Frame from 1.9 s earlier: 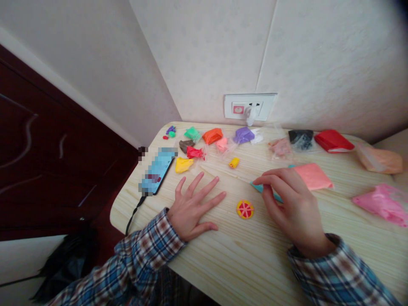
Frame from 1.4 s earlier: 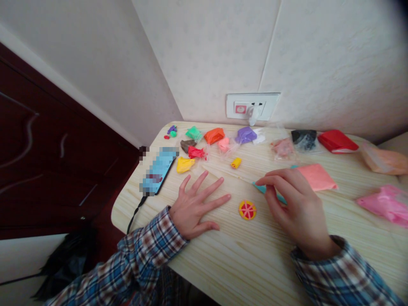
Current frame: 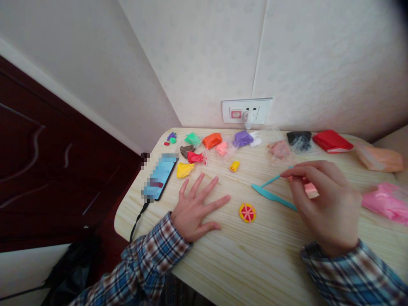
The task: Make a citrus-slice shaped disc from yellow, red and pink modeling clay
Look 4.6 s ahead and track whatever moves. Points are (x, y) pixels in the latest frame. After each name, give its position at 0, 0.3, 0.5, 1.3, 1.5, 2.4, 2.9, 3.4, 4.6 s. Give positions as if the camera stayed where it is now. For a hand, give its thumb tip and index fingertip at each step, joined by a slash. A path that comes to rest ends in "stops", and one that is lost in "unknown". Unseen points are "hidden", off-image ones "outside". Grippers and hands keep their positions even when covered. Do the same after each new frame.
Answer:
right hand: (292, 177)/(282, 177) (292, 178)/(279, 178) (291, 177)/(279, 177) (289, 177)/(277, 179) (290, 178)/(279, 178) (287, 179)/(277, 179) (287, 178)/(277, 179) (287, 179)/(277, 180) (286, 182)/(276, 185)

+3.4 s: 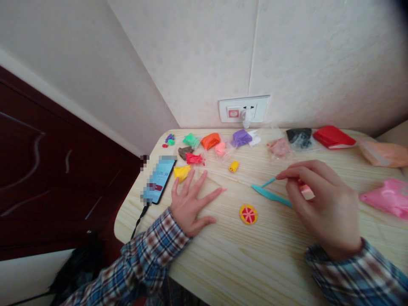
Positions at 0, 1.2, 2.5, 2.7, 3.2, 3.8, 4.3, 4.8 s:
thin pink clay roll: (224, 190) hidden hidden hidden (229, 192) hidden hidden (233, 192)
left hand: (222, 228)/(223, 192) (225, 235)/(225, 194) (228, 240)/(231, 198) unknown

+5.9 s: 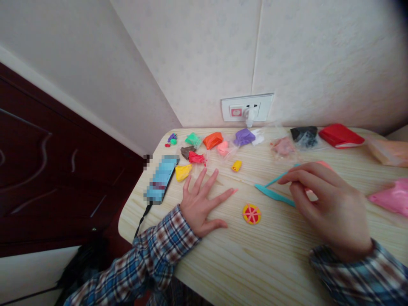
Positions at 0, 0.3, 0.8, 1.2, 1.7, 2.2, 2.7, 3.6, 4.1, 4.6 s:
thin pink clay roll: (235, 190) (235, 190) (237, 190) (238, 191) (239, 191) (239, 191) (238, 192) (239, 198) hidden hidden
left hand: (233, 236)/(236, 194) (235, 237)/(238, 195) (235, 233)/(239, 193) (233, 231)/(238, 194) (234, 233)/(239, 193) (234, 232)/(238, 192) (235, 235)/(238, 194) (232, 226)/(240, 192) (233, 228)/(242, 195) (233, 223)/(241, 192)

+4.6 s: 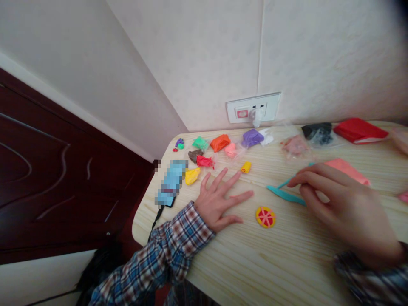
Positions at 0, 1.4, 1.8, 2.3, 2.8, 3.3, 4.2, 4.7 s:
thin pink clay roll: hidden (238, 212) hidden hidden hidden (236, 195) hidden hidden
left hand: (246, 228)/(253, 195) (240, 218)/(240, 201) (247, 239)/(245, 198) (254, 241)/(247, 197) (252, 232)/(247, 197) (246, 227)/(237, 191) (247, 225)/(240, 190) (244, 221)/(239, 190)

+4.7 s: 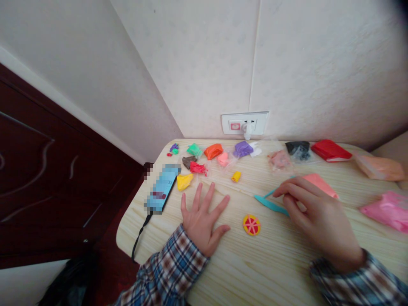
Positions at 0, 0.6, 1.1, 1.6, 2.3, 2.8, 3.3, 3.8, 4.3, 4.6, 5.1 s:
left hand: (231, 227)/(228, 196) (232, 227)/(227, 196) (232, 228)/(228, 197) (227, 224)/(226, 196) (226, 221)/(228, 196) (233, 229)/(230, 198) (232, 227)/(228, 196) (236, 232)/(230, 197) (236, 228)/(231, 194) (231, 224)/(228, 193) (228, 218)/(225, 191)
right hand: (284, 194)/(275, 197) (283, 193)/(274, 196) (281, 195)/(292, 160) (283, 194)/(278, 166) (288, 192)/(282, 166) (287, 192)/(281, 166) (287, 192)/(277, 170) (285, 193)/(275, 174) (286, 193)/(274, 177) (287, 192)/(274, 178) (284, 191)/(268, 177)

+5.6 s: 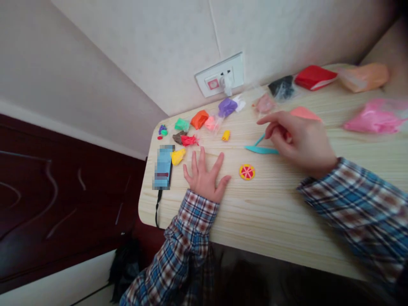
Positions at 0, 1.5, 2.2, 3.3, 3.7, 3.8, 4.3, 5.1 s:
thin pink clay roll: hidden hidden (220, 160) (219, 170) (218, 174) (219, 173) (223, 168) (228, 167)
left hand: (229, 177)/(221, 155) (229, 177)/(222, 155) (231, 179)/(214, 154) (238, 187)/(227, 160) (239, 185)/(232, 159) (239, 185)/(232, 159) (239, 188)/(234, 161) (247, 191)/(238, 162)

